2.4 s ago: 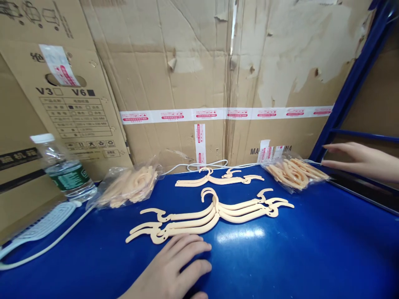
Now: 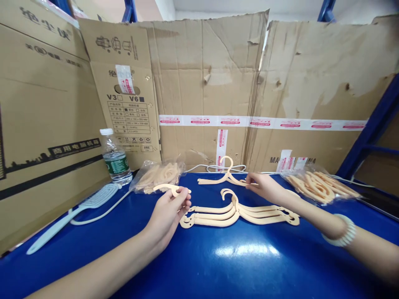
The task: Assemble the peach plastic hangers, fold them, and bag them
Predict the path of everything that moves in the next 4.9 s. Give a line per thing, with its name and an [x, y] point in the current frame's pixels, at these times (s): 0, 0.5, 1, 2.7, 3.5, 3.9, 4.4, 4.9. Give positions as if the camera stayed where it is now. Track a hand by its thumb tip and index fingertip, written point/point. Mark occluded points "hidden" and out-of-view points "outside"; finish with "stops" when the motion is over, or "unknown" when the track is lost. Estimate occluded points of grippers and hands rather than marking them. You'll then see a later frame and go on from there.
peach folding hanger: [238, 213] [238, 213] [238, 213] [238, 213] [238, 213] [238, 204] [237, 200] [237, 200]
peach folding hanger: [228, 175] [249, 178] [251, 184] [236, 201] [241, 215] [240, 207] stops
peach folding hanger: [236, 203] [236, 203] [236, 203] [236, 203] [236, 203] [236, 195] [235, 192] [234, 192]
peach folding hanger: [237, 208] [237, 208] [237, 208] [237, 208] [237, 208] [238, 199] [237, 196] [235, 197]
small peach hanger end piece: [173, 190] [183, 188] [188, 189] [178, 230] [182, 217] [185, 209] stops
left hand: [187, 189]/[186, 191] [192, 187]/[190, 191] [201, 191]/[197, 194] [243, 280]/[259, 268] [226, 275]/[231, 243] [218, 248]/[224, 227] [215, 239]/[223, 218] [215, 250]/[233, 243]
right hand: [248, 185]/[249, 186] [266, 191]/[259, 187] [270, 192]/[265, 189] [261, 216]/[256, 216] [270, 222]/[274, 228] [267, 214]/[268, 217] [265, 210]/[265, 208] [279, 180]/[281, 183]

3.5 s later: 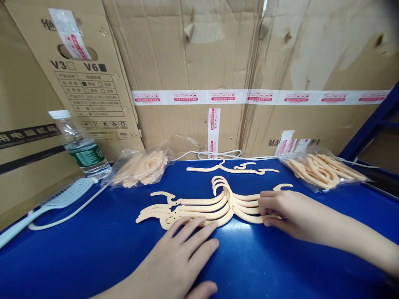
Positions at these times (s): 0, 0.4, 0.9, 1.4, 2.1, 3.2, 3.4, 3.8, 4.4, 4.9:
peach folding hanger: [230, 205] [230, 196] stops
peach folding hanger: [232, 210] [232, 200] stops
peach folding hanger: [220, 166] [220, 166] [220, 166] [220, 166] [220, 166] [220, 166] [220, 166] [220, 166] [221, 167] [239, 150]
peach folding hanger: [227, 194] [229, 187] [228, 182] stops
peach folding hanger: [228, 200] [231, 192] [229, 187] stops
small peach hanger end piece: [161, 218] [165, 207] [165, 205] [168, 206] [168, 206] [168, 206] [168, 206] hidden hidden hidden
small peach hanger end piece: [244, 165] [244, 165] [244, 165] [244, 165] [244, 165] [239, 156] [230, 157] [191, 213] [164, 209] [158, 203]
left hand: [210, 285]/[219, 246] [203, 253]/[212, 226] [199, 241]/[211, 216] [199, 257]/[221, 246] [199, 257]/[224, 249] [200, 261]/[221, 254] [203, 265]/[224, 253] [201, 220]/[200, 224] [191, 207]/[185, 214] [190, 203]/[186, 207]
right hand: [266, 217]/[271, 223] [263, 206]/[264, 209] [260, 201]/[261, 200] [278, 167]/[280, 170] [278, 170]/[274, 171] [238, 156]/[235, 158] [241, 156]/[239, 157] [215, 239]/[214, 239] [241, 172]/[240, 174] [268, 166]/[273, 166]

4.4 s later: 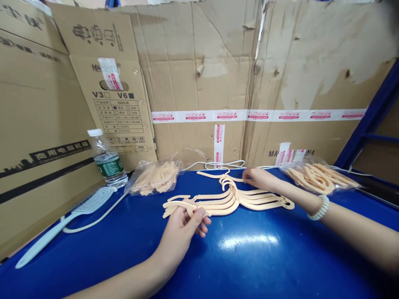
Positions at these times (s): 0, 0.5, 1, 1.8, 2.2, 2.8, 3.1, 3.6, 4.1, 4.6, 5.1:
peach folding hanger: [236, 198] [236, 198] [236, 198] [236, 198] [236, 198] [236, 198] [236, 198] [236, 198] [236, 198] [239, 198] [232, 183]
peach folding hanger: [238, 203] [238, 203] [238, 203] [238, 203] [238, 203] [238, 203] [238, 203] [238, 203] [238, 203] [240, 203] [234, 186]
peach folding hanger: [227, 175] [243, 160] [254, 180] [261, 194] [255, 202] [246, 184] [248, 177] [238, 194] [242, 208] [242, 206] [236, 188]
peach folding hanger: [234, 189] [234, 189] [234, 189] [234, 189] [234, 189] [234, 189] [234, 189] [234, 189] [234, 189] [236, 190] [230, 176]
peach folding hanger: [235, 194] [235, 194] [235, 194] [235, 194] [235, 194] [235, 194] [235, 194] [235, 194] [235, 194] [237, 194] [232, 180]
small peach hanger end piece: [187, 208] [182, 203] [185, 192] [187, 193] [182, 196] [179, 197] [179, 199] [186, 216] [187, 214] [186, 214] [188, 195]
left hand: [210, 206]/[202, 214] [207, 204]/[202, 208] [199, 194]/[196, 200] [204, 197]/[199, 202] [204, 201]/[191, 205] [204, 201]/[192, 204] [201, 195]/[199, 203] [227, 257]/[236, 258] [227, 268]/[234, 245] [232, 284]/[230, 226] [228, 237]/[218, 197]
right hand: [245, 179]/[245, 182] [269, 173]/[273, 173] [274, 193]/[268, 189] [278, 195]/[271, 192] [275, 201]/[268, 199] [273, 202]/[265, 195] [271, 198]/[265, 192] [266, 209]/[263, 210] [271, 213]/[270, 217] [256, 226]/[248, 194] [241, 201]/[240, 181]

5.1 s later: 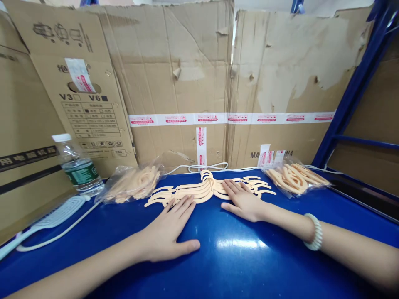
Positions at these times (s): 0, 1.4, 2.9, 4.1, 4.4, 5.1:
peach folding hanger: [213, 193] [210, 191] [210, 191] [216, 182] [206, 193] [207, 193]
small peach hanger end piece: [163, 202] [165, 196] [165, 196] [170, 197] [177, 217] [172, 209]
left hand: [200, 244]/[196, 203] [180, 238]/[193, 227] [181, 236]/[193, 224] [173, 208]/[174, 194] [179, 227]/[187, 205] [180, 211]/[181, 210]
right hand: [219, 205]/[221, 184] [239, 195]/[232, 191] [243, 195]/[238, 190] [251, 194]/[255, 196] [244, 202]/[249, 206] [257, 197]/[244, 195]

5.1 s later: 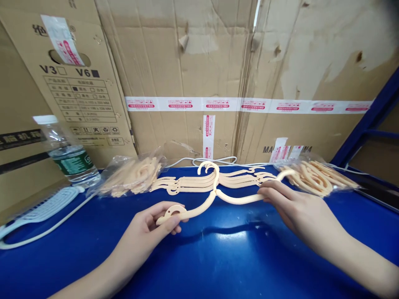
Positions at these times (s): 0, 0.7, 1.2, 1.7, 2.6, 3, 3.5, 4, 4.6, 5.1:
peach folding hanger: [215, 192] [212, 185] [220, 212] [227, 268] [217, 251] [217, 248] [218, 244] [214, 242] [206, 238] [206, 237]
small peach hanger end piece: [175, 212] [174, 210] [172, 212] [189, 222] hidden hidden hidden hidden hidden hidden
left hand: [184, 214]/[184, 211] [182, 213]/[184, 210] [180, 214]/[180, 202] [195, 228]/[196, 225] [202, 254]/[210, 234] [202, 255]/[211, 227] [198, 272]/[212, 229] [195, 262]/[207, 245] [193, 251]/[199, 238] [190, 250]/[198, 237]
right hand: [277, 200]/[260, 197] [262, 196]/[257, 175] [260, 195]/[253, 186] [245, 233]/[238, 229] outside/[221, 238] outside/[220, 235] [235, 274]/[217, 222] [240, 259]/[217, 237] [242, 264]/[214, 231] [242, 270]/[215, 230]

